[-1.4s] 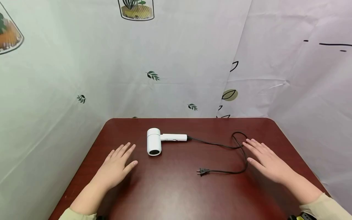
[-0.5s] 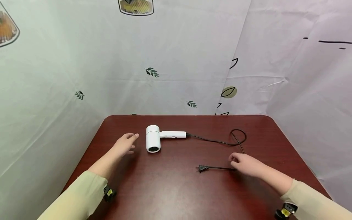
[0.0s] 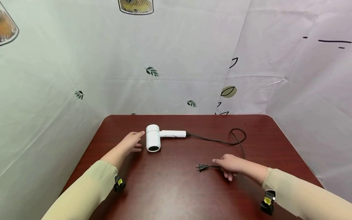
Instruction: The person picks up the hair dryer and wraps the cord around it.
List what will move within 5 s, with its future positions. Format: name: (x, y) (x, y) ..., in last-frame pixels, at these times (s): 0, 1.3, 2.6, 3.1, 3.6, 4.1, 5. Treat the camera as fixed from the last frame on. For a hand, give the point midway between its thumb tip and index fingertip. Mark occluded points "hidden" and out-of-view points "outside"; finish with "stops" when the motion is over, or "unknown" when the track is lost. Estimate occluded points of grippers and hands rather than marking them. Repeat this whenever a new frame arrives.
white hair dryer with black cord: (158, 134) (158, 134) (156, 134) (149, 129) (152, 127) (160, 130) (171, 135)
left hand: (137, 134) (145, 134) (147, 137) (140, 132) (141, 131) (149, 133) (161, 138)
right hand: (217, 168) (219, 178) (238, 160) (247, 154) (243, 145) (234, 134) (214, 126)

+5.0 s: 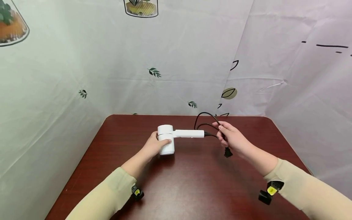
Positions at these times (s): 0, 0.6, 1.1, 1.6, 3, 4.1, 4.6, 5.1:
white hair dryer with black cord: (173, 134) (179, 135) (181, 135) (183, 135) (172, 126) (165, 121) (161, 119) (158, 118)
left hand: (162, 138) (169, 138) (172, 138) (174, 138) (163, 128) (155, 125) (150, 122) (147, 121)
right hand: (215, 126) (204, 127) (198, 131) (194, 133) (210, 169) (227, 178) (232, 175) (238, 177)

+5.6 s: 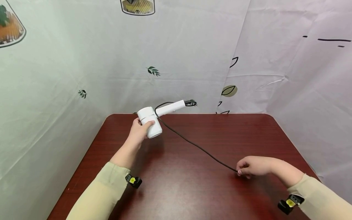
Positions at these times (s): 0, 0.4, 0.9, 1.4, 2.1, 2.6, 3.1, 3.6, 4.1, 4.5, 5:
white hair dryer with black cord: (155, 116) (154, 116) (155, 117) (155, 118) (152, 117) (150, 118) (151, 118) (153, 118) (155, 121) (158, 123) (160, 129)
left hand: (144, 120) (143, 120) (144, 121) (145, 123) (142, 121) (140, 122) (141, 122) (142, 123) (144, 125) (145, 126) (147, 130)
right hand: (239, 177) (240, 175) (241, 172) (242, 170) (243, 179) (247, 175) (248, 168) (248, 161) (246, 152) (245, 149) (244, 141)

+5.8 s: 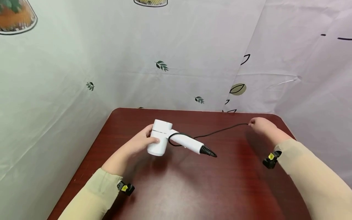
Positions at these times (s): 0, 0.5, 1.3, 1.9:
white hair dryer with black cord: (169, 134) (169, 144) (170, 154) (168, 152)
left hand: (156, 134) (158, 141) (159, 149) (157, 147)
right hand: (249, 126) (253, 117) (252, 96) (253, 76)

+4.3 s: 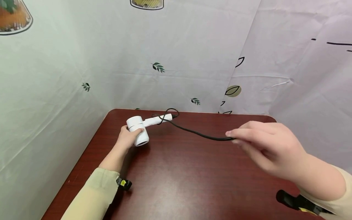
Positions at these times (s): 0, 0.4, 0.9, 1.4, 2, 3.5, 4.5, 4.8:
white hair dryer with black cord: hidden (140, 123) (140, 121) (138, 120) (139, 120) (150, 122) (159, 133) (161, 138)

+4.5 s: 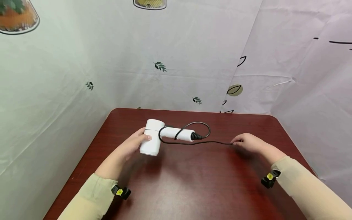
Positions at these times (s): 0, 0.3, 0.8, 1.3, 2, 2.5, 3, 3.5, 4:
white hair dryer with black cord: (161, 132) (163, 136) (165, 142) (167, 148) (168, 150) (168, 152) (167, 151) (168, 149) (167, 143)
left hand: (148, 134) (149, 136) (151, 141) (155, 146) (156, 147) (156, 149) (155, 148) (155, 146) (154, 140)
right hand: (232, 145) (233, 140) (238, 129) (239, 119) (242, 108) (242, 101) (242, 94) (238, 89) (232, 94)

